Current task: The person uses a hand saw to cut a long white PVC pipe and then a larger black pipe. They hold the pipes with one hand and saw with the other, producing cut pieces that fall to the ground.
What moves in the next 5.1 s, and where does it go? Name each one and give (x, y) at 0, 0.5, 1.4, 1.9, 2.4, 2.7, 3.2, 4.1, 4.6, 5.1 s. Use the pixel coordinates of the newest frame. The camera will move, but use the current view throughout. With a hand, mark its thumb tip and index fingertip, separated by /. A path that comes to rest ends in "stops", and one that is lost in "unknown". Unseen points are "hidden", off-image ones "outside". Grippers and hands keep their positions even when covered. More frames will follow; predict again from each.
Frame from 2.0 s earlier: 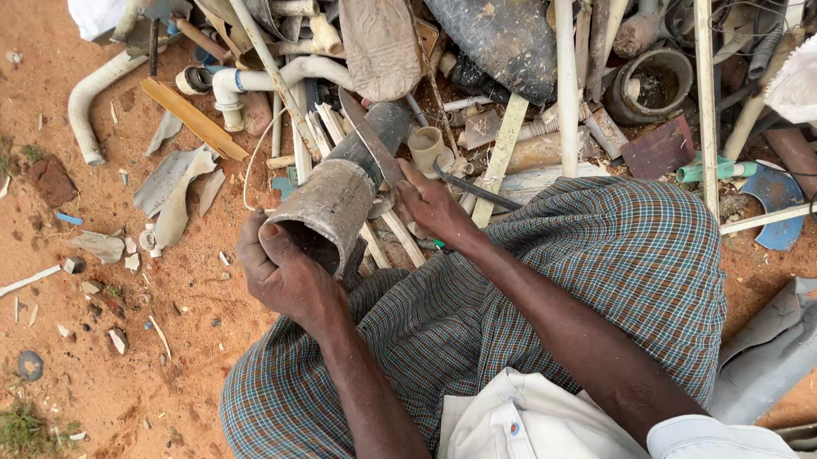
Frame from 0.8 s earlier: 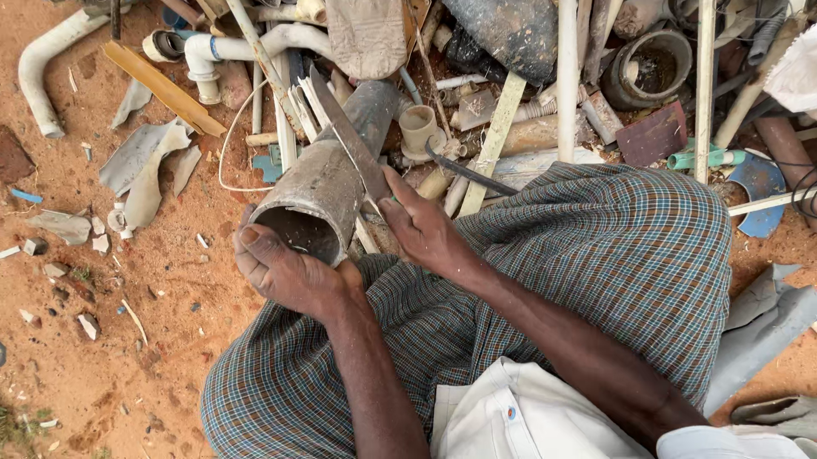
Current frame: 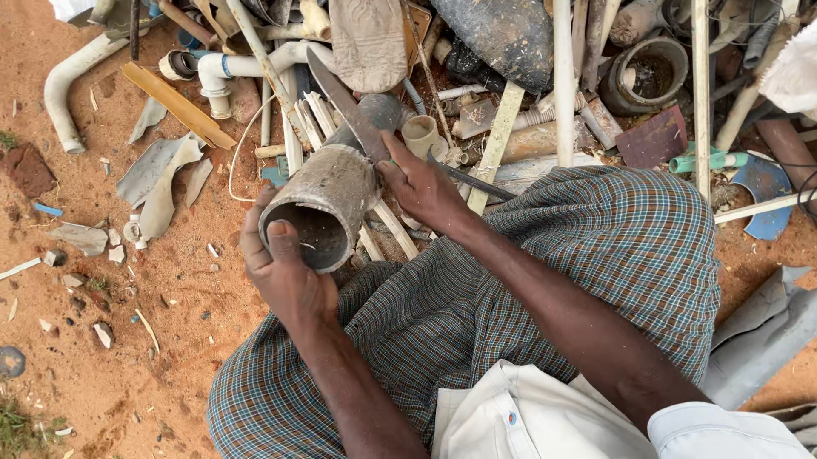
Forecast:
gray PVC pipe: (331, 189) (322, 204) (320, 191) (314, 192) (315, 189) (310, 190) (309, 186) (281, 134) (273, 112) (267, 115)
knife with green handle: (375, 147) (365, 213) (373, 189) (366, 190) (369, 193) (384, 185) (381, 202) (403, 187) (398, 183) (408, 185)
left hand: (273, 225)/(265, 200) (257, 225)/(257, 213) (243, 227)/(238, 216) (235, 239)/(225, 230) (221, 240)/(225, 226) (221, 242)/(223, 229) (208, 233)/(218, 224) (179, 92)/(189, 88) (167, 60)/(182, 66) (159, 57)/(177, 66)
right hand: (384, 175)/(389, 140) (375, 216)/(375, 167) (378, 210)/(382, 166) (375, 208)/(377, 173) (370, 214)/(373, 174) (385, 206)/(390, 174) (390, 217)/(392, 184) (410, 195)/(406, 173) (411, 194)/(406, 173) (418, 191)/(414, 170)

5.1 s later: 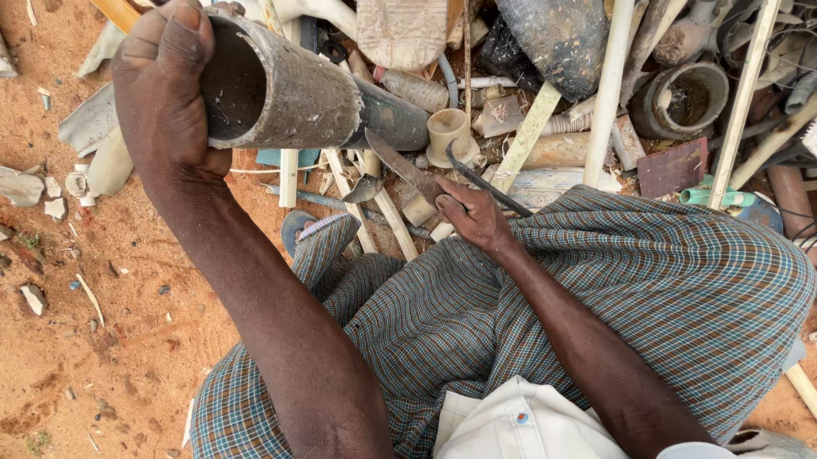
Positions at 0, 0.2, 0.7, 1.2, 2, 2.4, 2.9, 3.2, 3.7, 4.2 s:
gray PVC pipe: (310, 99) (305, 95) (306, 96) (308, 99) (316, 103) (319, 101) (319, 105) (324, 108) (324, 115) (327, 124)
knife with green handle: (430, 189) (429, 185) (426, 184) (425, 176) (421, 176) (417, 180) (416, 192) (414, 191) (412, 226) (417, 193)
left hand: (186, 3)/(204, 16) (183, 1)/(199, 4) (180, 8)/(198, 9) (183, 16)/(201, 17) (183, 19)/(206, 53) (191, 23)/(219, 46) (195, 30)/(221, 55) (206, 30)/(228, 62) (196, 28)/(226, 57) (212, 64)/(238, 65)
right hand: (441, 198)/(438, 173) (439, 199)/(435, 174) (438, 197)/(433, 172) (432, 191)/(430, 166) (431, 188)/(427, 163) (427, 188)/(422, 163) (425, 197)/(411, 179) (416, 191)/(409, 170) (423, 219)/(410, 200) (427, 207)/(424, 181)

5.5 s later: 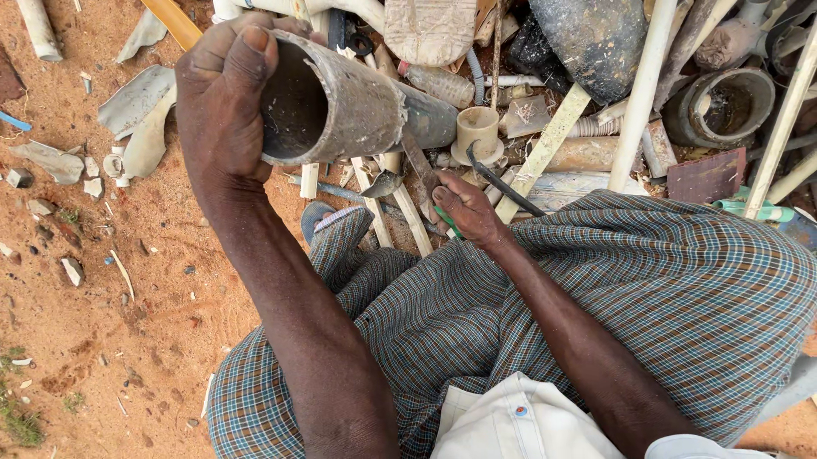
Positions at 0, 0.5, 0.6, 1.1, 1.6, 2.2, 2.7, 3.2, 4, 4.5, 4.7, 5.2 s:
gray PVC pipe: (357, 110) (342, 122) (336, 123) (339, 126) (344, 97) (346, 96) (344, 100) (349, 102) (349, 104) (341, 109) (344, 107) (336, 106)
knife with green handle: (431, 186) (426, 222) (428, 222) (432, 193) (445, 171) (456, 165) (453, 168) (457, 154) (443, 174) (441, 181) (444, 186) (431, 201)
left hand: (257, 36)/(291, 35) (229, 49)/(246, 43) (225, 50)/(244, 45) (220, 47)/(246, 41) (233, 22)/(251, 36) (244, 21)/(265, 45) (242, 24)/(260, 45) (250, 32)/(272, 57) (236, 37)/(264, 50) (232, 38)/(258, 58) (230, 37)/(258, 63) (222, 36)/(251, 60)
right hand: (439, 193)/(426, 182) (441, 222)/(415, 210) (443, 222)/(418, 215) (443, 199)/(437, 181) (453, 177)/(445, 160) (460, 180)/(452, 166) (459, 172)/(453, 156) (461, 158)/(458, 158) (446, 177)/(440, 181) (440, 192)/(443, 168) (425, 204)/(443, 170) (416, 220)/(425, 212)

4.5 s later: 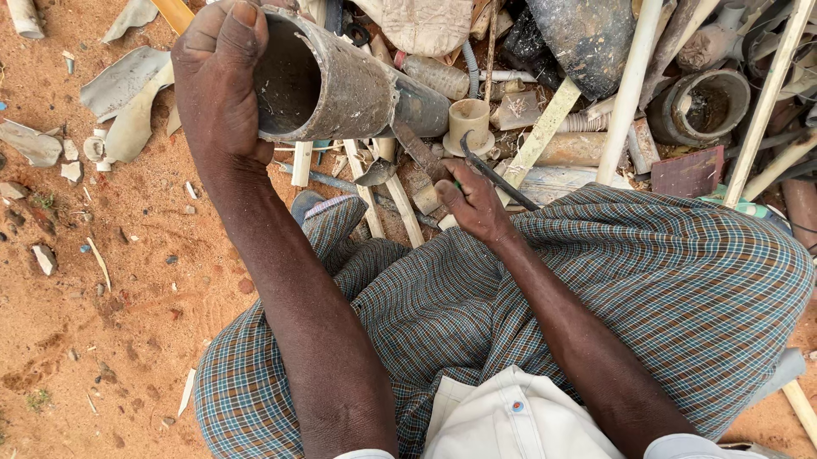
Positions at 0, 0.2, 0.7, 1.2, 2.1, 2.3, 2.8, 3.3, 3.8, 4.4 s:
gray PVC pipe: (350, 89) (353, 87) (346, 86) (340, 98) (354, 100) (353, 89) (334, 79) (340, 81) (324, 63) (331, 86)
knife with green handle: (439, 173) (442, 179) (429, 193) (454, 215) (412, 112) (408, 100) (407, 137) (407, 122) (386, 81) (399, 133)
left hand: (245, 7)/(268, 32) (243, 5)/(268, 37) (236, 3)/(261, 32) (219, 18)/(239, 17) (249, 29)/(271, 40) (240, 14)/(265, 25) outside/(230, 16) (208, 0)/(235, 26) outside/(215, 18) outside/(240, 14)
right hand: (439, 184)/(441, 161) (423, 195)/(441, 163) (414, 210)/(422, 203) (432, 197)/(426, 190) (410, 126)/(414, 95) (406, 120)/(407, 91) (399, 142)/(405, 116) (395, 131)/(399, 118) (395, 118)/(398, 106) (390, 126)/(394, 110)

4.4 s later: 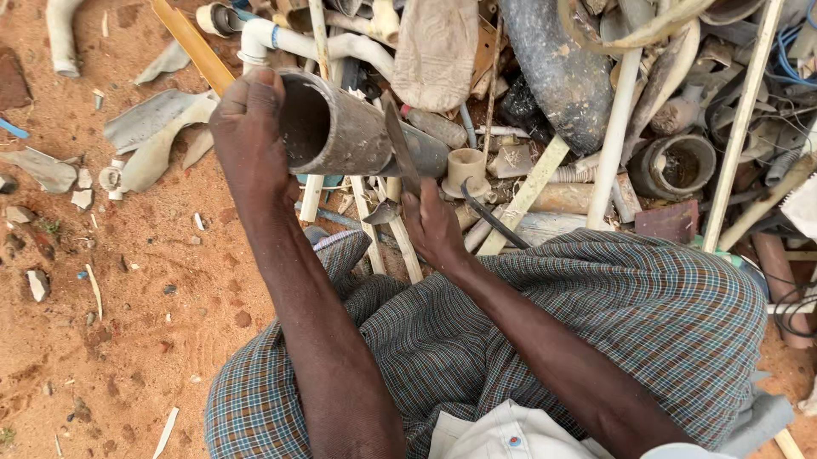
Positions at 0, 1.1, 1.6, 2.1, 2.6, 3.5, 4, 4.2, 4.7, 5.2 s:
gray PVC pipe: (357, 134) (358, 143) (363, 168) (372, 171) (383, 192) (397, 195) (411, 206) (414, 207) (421, 210) (421, 218)
knife with green handle: (411, 176) (425, 193) (432, 198) (454, 196) (508, 219) (524, 233) stops
left hand: (261, 53)/(286, 71) (251, 78)/(269, 110) (252, 119)/(270, 134) (280, 121)/(294, 131) (297, 160)/(313, 152) (324, 166)/(332, 156) (361, 180)/(362, 168) (368, 185)/(369, 174) (382, 190)/(378, 173) (383, 194)/(379, 179)
right hand: (403, 169)/(406, 155) (422, 204)/(425, 182) (425, 212)/(427, 191) (445, 205)/(446, 185) (499, 218)/(511, 196) (436, 212)/(436, 185) (432, 222)/(435, 227) (436, 218)/(440, 231) (441, 216)/(443, 225) (442, 216)/(443, 192)

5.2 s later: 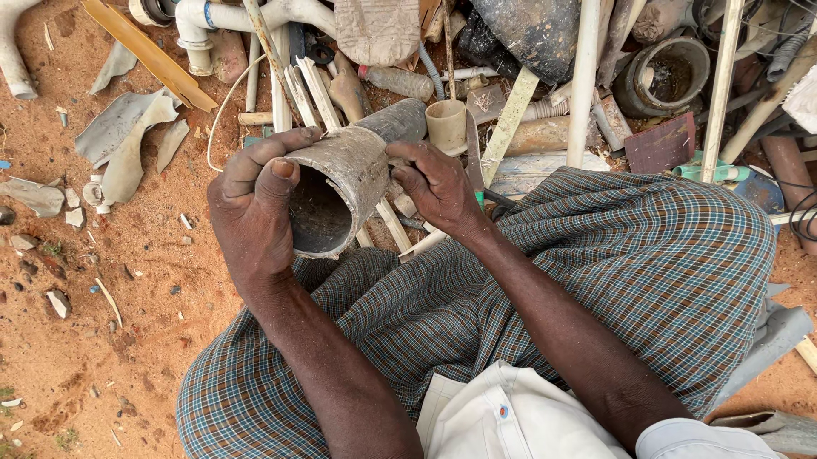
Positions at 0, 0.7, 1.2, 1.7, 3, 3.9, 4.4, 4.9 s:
gray PVC pipe: (349, 176) (352, 200) (370, 211) (399, 206) (455, 232) (449, 165) (409, 126) (397, 91)
strip of dirty tape: hidden hidden hidden hidden (449, 189) (396, 149) (398, 183) (436, 165)
left hand: (290, 155)/(300, 142) (312, 194)/(315, 177) (353, 216)/(350, 190) (388, 191)/(387, 150) (485, 187)/(470, 181) (369, 135)/(367, 120) (375, 175)/(370, 160) (417, 174)/(414, 162)
right hand: (394, 172)/(392, 147) (349, 93)/(344, 94) (284, 117)/(289, 116) (438, 104)/(448, 32) (526, 277)/(503, 259) (528, 161)/(506, 120) (478, 77)/(447, 48) (469, 27)/(449, 16)

